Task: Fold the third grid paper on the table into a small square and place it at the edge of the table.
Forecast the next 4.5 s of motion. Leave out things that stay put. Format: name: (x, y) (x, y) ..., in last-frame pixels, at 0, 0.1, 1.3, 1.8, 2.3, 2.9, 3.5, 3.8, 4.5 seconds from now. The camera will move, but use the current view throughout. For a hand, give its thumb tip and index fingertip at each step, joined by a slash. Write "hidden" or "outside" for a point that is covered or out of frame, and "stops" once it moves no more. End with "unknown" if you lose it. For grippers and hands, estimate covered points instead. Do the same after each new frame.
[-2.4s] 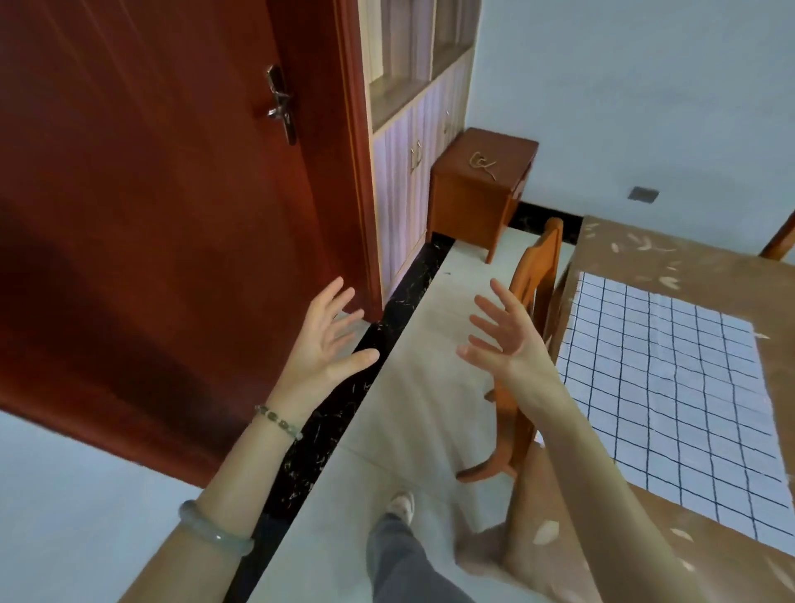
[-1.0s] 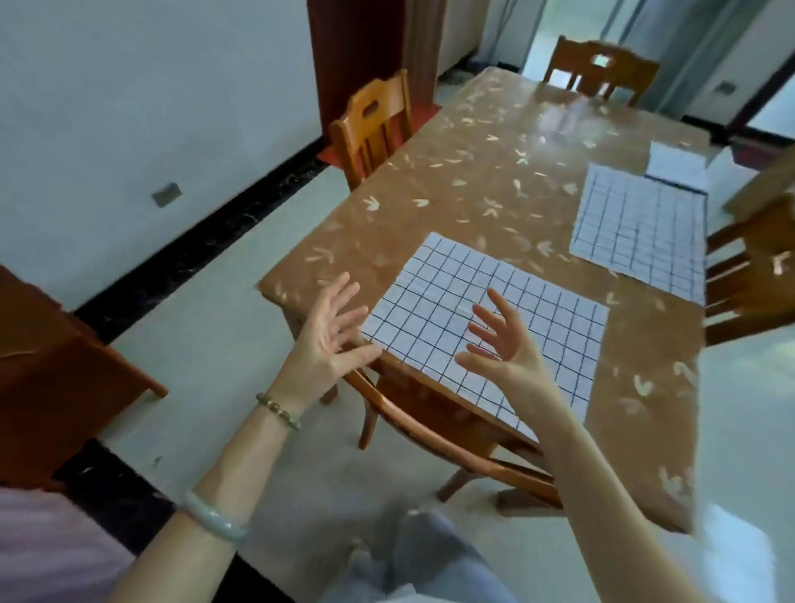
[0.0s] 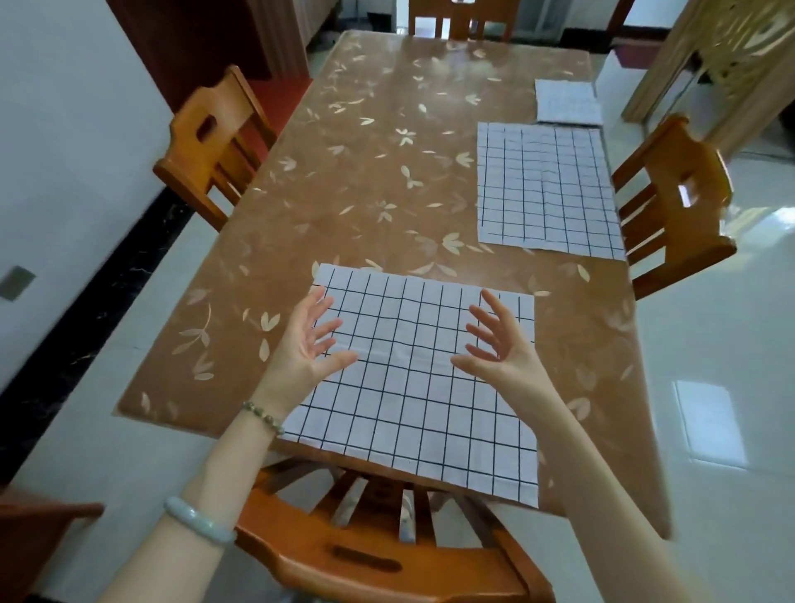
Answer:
white grid paper: (416, 373) (416, 373) (408, 382) (403, 357) (412, 331) (406, 366) (404, 374) (405, 379) (405, 381)
left hand: (358, 353)/(330, 288) (367, 347)/(337, 285) (335, 283)/(326, 265) (328, 249)/(317, 255) (307, 260)/(303, 259) (283, 331)/(291, 340) (286, 373)/(289, 361) (284, 381)/(288, 362) (288, 385)/(284, 362)
right hand: (450, 358)/(480, 290) (454, 350)/(484, 286) (524, 310)/(527, 305) (531, 289)/(535, 295) (542, 287)/(542, 287) (534, 382)/(536, 380) (530, 418)/(520, 413) (528, 423)/(518, 416) (519, 430)/(521, 423)

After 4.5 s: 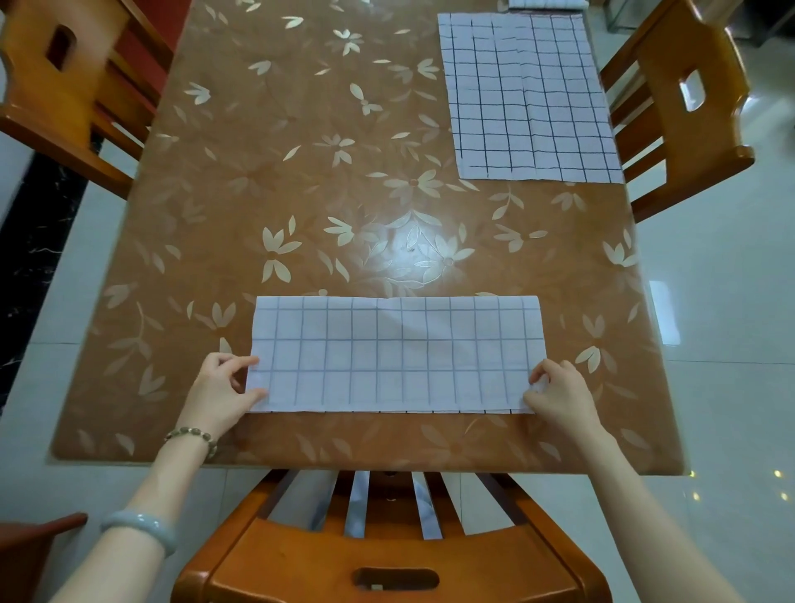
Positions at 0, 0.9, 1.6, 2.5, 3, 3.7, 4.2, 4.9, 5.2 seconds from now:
left hand: (265, 388)/(254, 361) (395, 338)/(375, 299) (407, 359)/(389, 305) (480, 390)/(473, 340) (491, 389)/(480, 340) (393, 335)/(383, 305) (346, 327)/(323, 293) (375, 340)/(358, 306) (351, 336)/(329, 301)
right hand: (531, 394)/(533, 386) (401, 327)/(405, 305) (522, 334)/(540, 327) (556, 350)/(556, 356) (561, 350)/(555, 356) (400, 325)/(399, 305) (480, 321)/(498, 291) (384, 342)/(387, 314) (455, 330)/(468, 300)

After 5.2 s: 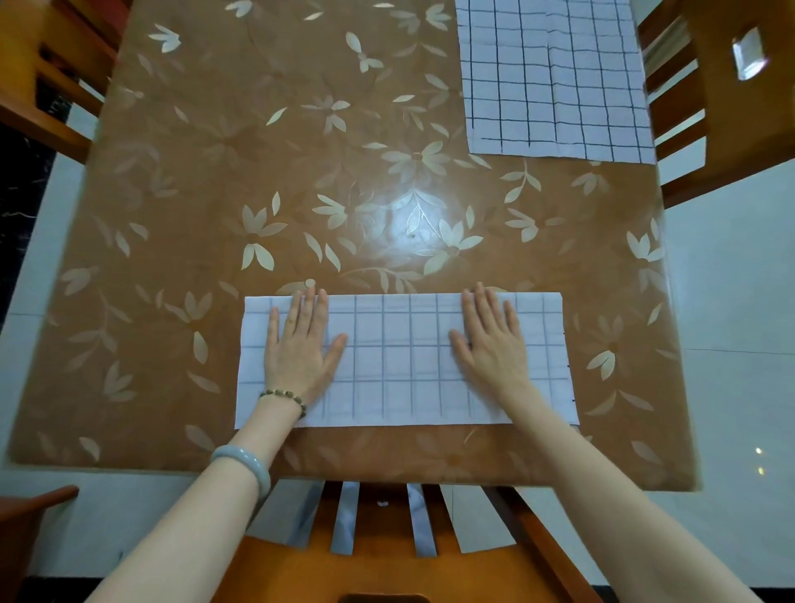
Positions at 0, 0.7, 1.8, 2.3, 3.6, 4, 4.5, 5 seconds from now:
white grid paper: (405, 358) (400, 354) (387, 348) (439, 354) (481, 357) stops
left hand: (341, 333)/(317, 293) (282, 301)/(265, 303) (250, 321)/(252, 304) (366, 310)/(380, 295) (444, 345)/(422, 292) (444, 350)/(422, 297) (422, 331)/(417, 307) (412, 326)/(416, 298)
right hand: (457, 328)/(473, 294) (502, 327)/(525, 291) (384, 369)/(394, 284) (386, 367)/(394, 281) (545, 326)/(541, 331) (559, 327)/(553, 333) (556, 328)/(574, 322) (440, 334)/(442, 308)

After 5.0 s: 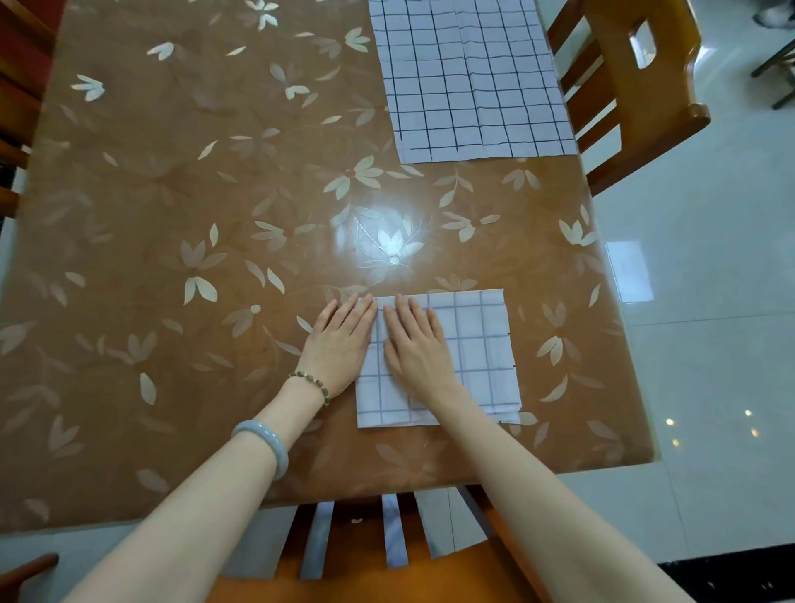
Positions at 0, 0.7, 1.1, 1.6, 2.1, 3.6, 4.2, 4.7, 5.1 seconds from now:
white grid paper: (432, 358) (432, 360) (431, 360) (434, 359) (433, 360) (432, 359) (438, 359) (474, 358) (477, 353)
left hand: (362, 338)/(365, 310) (371, 338)/(367, 304) (367, 404)/(354, 324) (421, 347)/(393, 289) (394, 341)/(360, 299) (372, 348)/(344, 345) (388, 376)/(389, 350) (467, 361)/(467, 316) (502, 363)/(486, 330)
right hand: (391, 342)/(392, 317) (433, 330)/(446, 295) (476, 331)/(491, 295) (474, 332)/(491, 295) (475, 332)/(491, 295) (472, 349)/(439, 312) (436, 382)/(427, 294) (445, 346)/(439, 308) (494, 306)/(489, 322)

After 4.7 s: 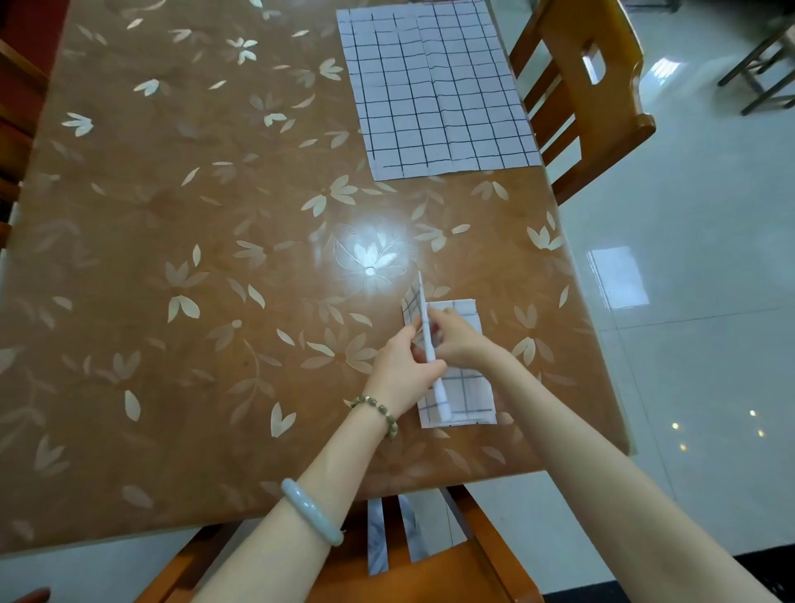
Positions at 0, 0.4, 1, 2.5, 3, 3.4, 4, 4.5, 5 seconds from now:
left hand: (436, 363)/(436, 320) (473, 364)/(458, 334) (434, 351)/(425, 315) (446, 376)/(421, 307) (437, 371)/(427, 320) (436, 471)/(434, 414) (429, 370)/(421, 315) (430, 459)/(433, 410) (436, 348)/(409, 327)
right hand: (420, 351)/(415, 316) (464, 310)/(461, 326) (477, 324)/(470, 324) (440, 342)/(449, 311) (455, 362)/(470, 328) (454, 362)/(470, 326) (454, 362)/(469, 329) (452, 365)/(467, 322) (478, 372)/(479, 355)

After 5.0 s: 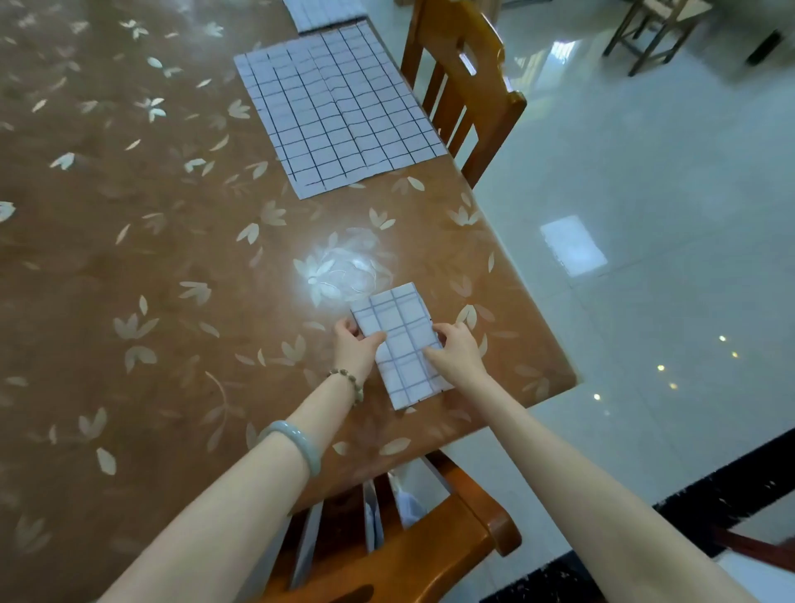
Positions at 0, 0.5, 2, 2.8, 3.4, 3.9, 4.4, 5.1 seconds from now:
white grid paper: (402, 344) (396, 357) (584, 441) (734, 373) (679, 180) (661, 66) outside outside
left hand: (385, 334)/(359, 323) (393, 363)/(393, 350) (584, 450)/(578, 423) (766, 378)/(744, 357) (645, 195)/(632, 194) (637, 89)/(622, 90) (561, 4)/(550, 8) outside
right hand: (428, 346)/(428, 332) (416, 342)/(429, 335) (613, 447)/(605, 435) (794, 334)/(770, 329) (731, 159)/(724, 166) (698, 44)/(701, 46) outside outside

